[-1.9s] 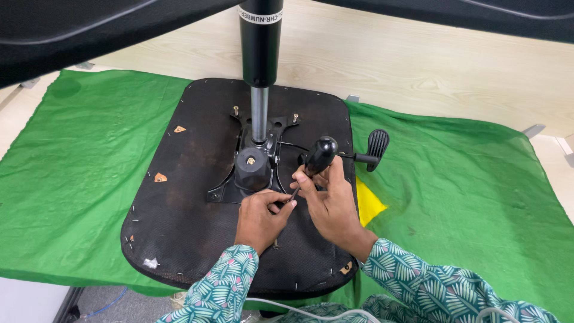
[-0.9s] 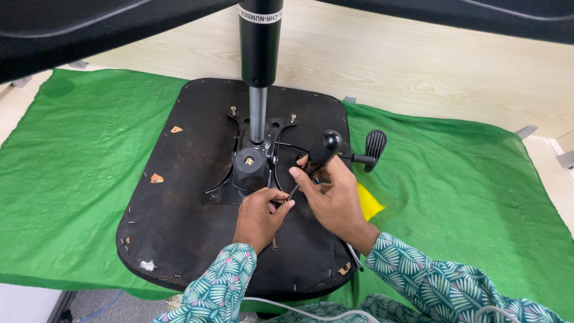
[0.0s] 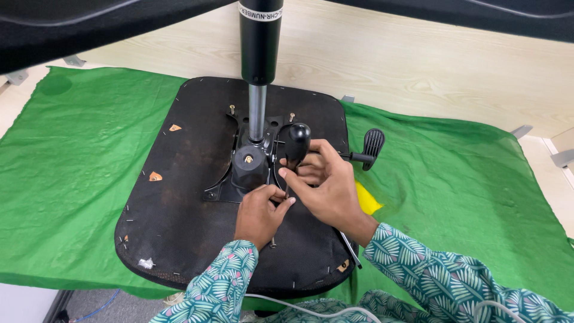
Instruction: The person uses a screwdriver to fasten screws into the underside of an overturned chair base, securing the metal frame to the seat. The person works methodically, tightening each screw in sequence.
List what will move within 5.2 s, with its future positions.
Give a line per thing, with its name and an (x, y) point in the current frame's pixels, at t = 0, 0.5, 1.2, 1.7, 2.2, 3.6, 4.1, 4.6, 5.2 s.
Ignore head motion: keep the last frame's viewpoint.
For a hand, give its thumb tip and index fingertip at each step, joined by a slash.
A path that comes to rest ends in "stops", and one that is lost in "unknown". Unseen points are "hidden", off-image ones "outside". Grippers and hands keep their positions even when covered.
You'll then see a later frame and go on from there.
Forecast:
short black-handled screwdriver: (293, 159) (327, 151) (309, 195) (310, 191) (312, 155) (304, 157) (304, 193) stops
long black-handled screwdriver: (347, 246) (347, 246) (347, 246) (347, 246) (347, 246) (347, 246) (347, 246) (323, 196) (315, 176)
right hand: (285, 172)/(296, 151) (309, 150)/(312, 147) (291, 197)/(298, 201) (291, 199)/(298, 198) (299, 151)/(302, 149) (296, 168)/(298, 142) (297, 201)/(309, 182) (309, 182)/(322, 168) (315, 175)/(319, 167)

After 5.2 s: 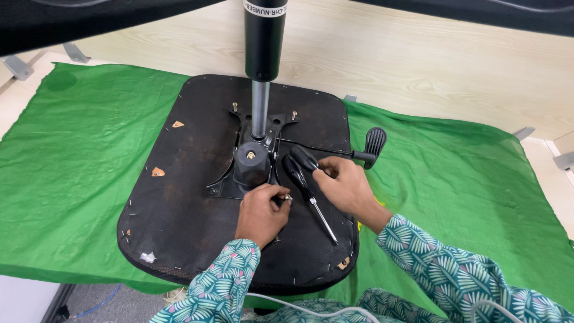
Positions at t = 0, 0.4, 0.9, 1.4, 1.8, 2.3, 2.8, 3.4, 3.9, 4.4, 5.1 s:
long black-handled screwdriver: (318, 174) (312, 134) (314, 129) (315, 136) (318, 135) (317, 135) (352, 133) (312, 190) (311, 172) (319, 134) (324, 152)
left hand: (288, 203)/(288, 194) (288, 203)/(287, 195) (291, 203)/(288, 195) (294, 200)/(288, 194) (294, 203)/(291, 195) (295, 200)/(289, 197) (292, 199)/(290, 195) (293, 202)/(285, 194) (292, 196)/(287, 194) stops
right hand: (318, 173)/(322, 165) (304, 137)/(309, 113) (308, 137)/(317, 114) (305, 145)/(314, 125) (313, 142)/(318, 114) (306, 140)/(320, 120) (333, 129)/(329, 122) (296, 190)/(296, 182) (296, 172)/(291, 165) (308, 128)/(309, 117) (300, 144)/(305, 146)

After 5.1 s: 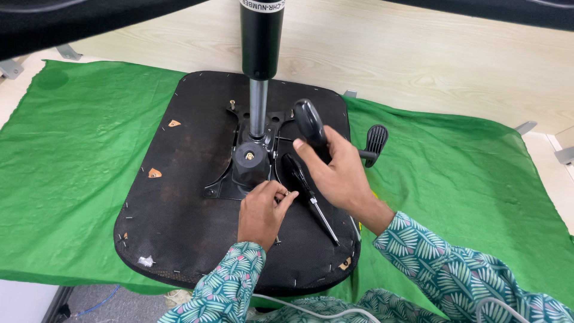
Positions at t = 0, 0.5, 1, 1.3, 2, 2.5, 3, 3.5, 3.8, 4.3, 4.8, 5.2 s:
long black-handled screwdriver: (323, 153) (337, 181) (329, 196) (329, 193) (320, 201) (307, 221) (293, 220) (327, 188) (361, 175) (389, 165) (393, 164) (403, 160)
brass screw: (288, 194) (284, 185) (303, 194) (305, 200) (288, 213) (276, 234) (257, 233) hidden hidden hidden hidden hidden
left hand: (295, 195)/(283, 197) (287, 186)/(283, 181) (302, 191)/(297, 197) (302, 193)/(299, 196) (261, 191)/(265, 201) (281, 250)/(260, 222) (264, 249)/(261, 226) (287, 222)/(278, 203) (336, 213)/(333, 196) (352, 210)/(349, 197) (349, 200)/(345, 196) (350, 200)/(345, 191)
right hand: (298, 144)/(304, 146) (316, 188)/(325, 184) (309, 211)/(321, 202) (310, 206)/(324, 197) (294, 219)/(308, 208) (281, 235)/(292, 223) (269, 229)/(279, 221) (304, 188)/(309, 187) (349, 151)/(344, 159) (374, 146)/(382, 157) (377, 142)/(383, 158) (385, 135)/(398, 158)

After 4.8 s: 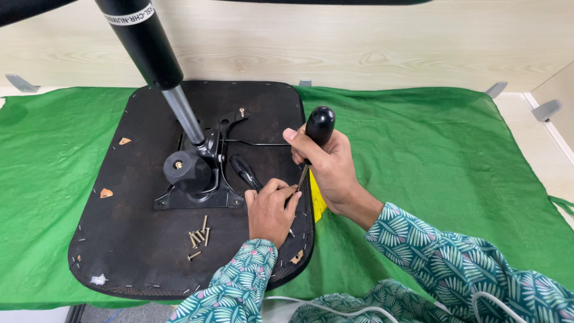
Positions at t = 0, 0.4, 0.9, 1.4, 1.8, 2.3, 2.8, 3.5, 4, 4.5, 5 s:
long black-handled screwdriver: (309, 154) (319, 149) (320, 151) (314, 144) (306, 133) (310, 138) (305, 136) (311, 144) (312, 140) (308, 146) (313, 141)
right hand: (289, 135)/(299, 150) (297, 126)/(314, 147) (295, 126)/(318, 150) (305, 131)/(309, 132) (299, 140)/(302, 120) (296, 143)/(300, 138) (296, 144)/(301, 120) (294, 148)/(302, 125) (303, 144)/(303, 128) (292, 149)/(296, 130) (307, 146)/(299, 120)

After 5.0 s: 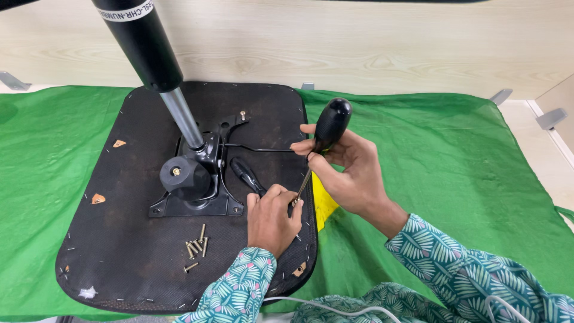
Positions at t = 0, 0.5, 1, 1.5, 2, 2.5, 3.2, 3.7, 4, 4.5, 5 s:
long black-handled screwdriver: (319, 150) (307, 150) (342, 141) (324, 184) (324, 189) (321, 190) (322, 187) (322, 183) (327, 161) (330, 149) (324, 151)
right hand: (312, 155)/(305, 128) (299, 154)/(305, 137) (335, 136)/(328, 113) (312, 191)/(308, 191) (310, 197)/(306, 200) (307, 198)/(305, 197) (306, 194)/(303, 191) (308, 184)/(304, 179) (302, 163)/(299, 155) (315, 141)/(315, 131) (310, 137)/(313, 136)

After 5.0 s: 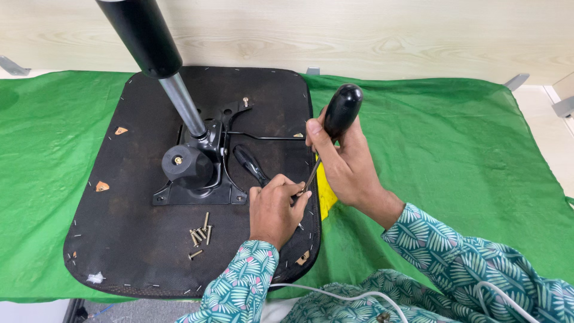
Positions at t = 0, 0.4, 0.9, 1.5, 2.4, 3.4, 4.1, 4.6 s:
long black-handled screwdriver: (328, 139) (344, 133) (341, 138) (328, 135) (317, 136) (324, 185) (330, 185) (334, 185)
left hand: (309, 197)/(305, 187) (304, 195)/(298, 172) (305, 192)/(301, 189) (306, 192)/(302, 188) (305, 197)/(300, 191) stops
right hand: (313, 125)/(317, 124) (341, 113)/(347, 103) (340, 121)/(345, 111) (320, 120)/(326, 112) (303, 132)/(319, 130) (305, 183)/(309, 177) (308, 183)/(312, 191) (309, 184)/(310, 191)

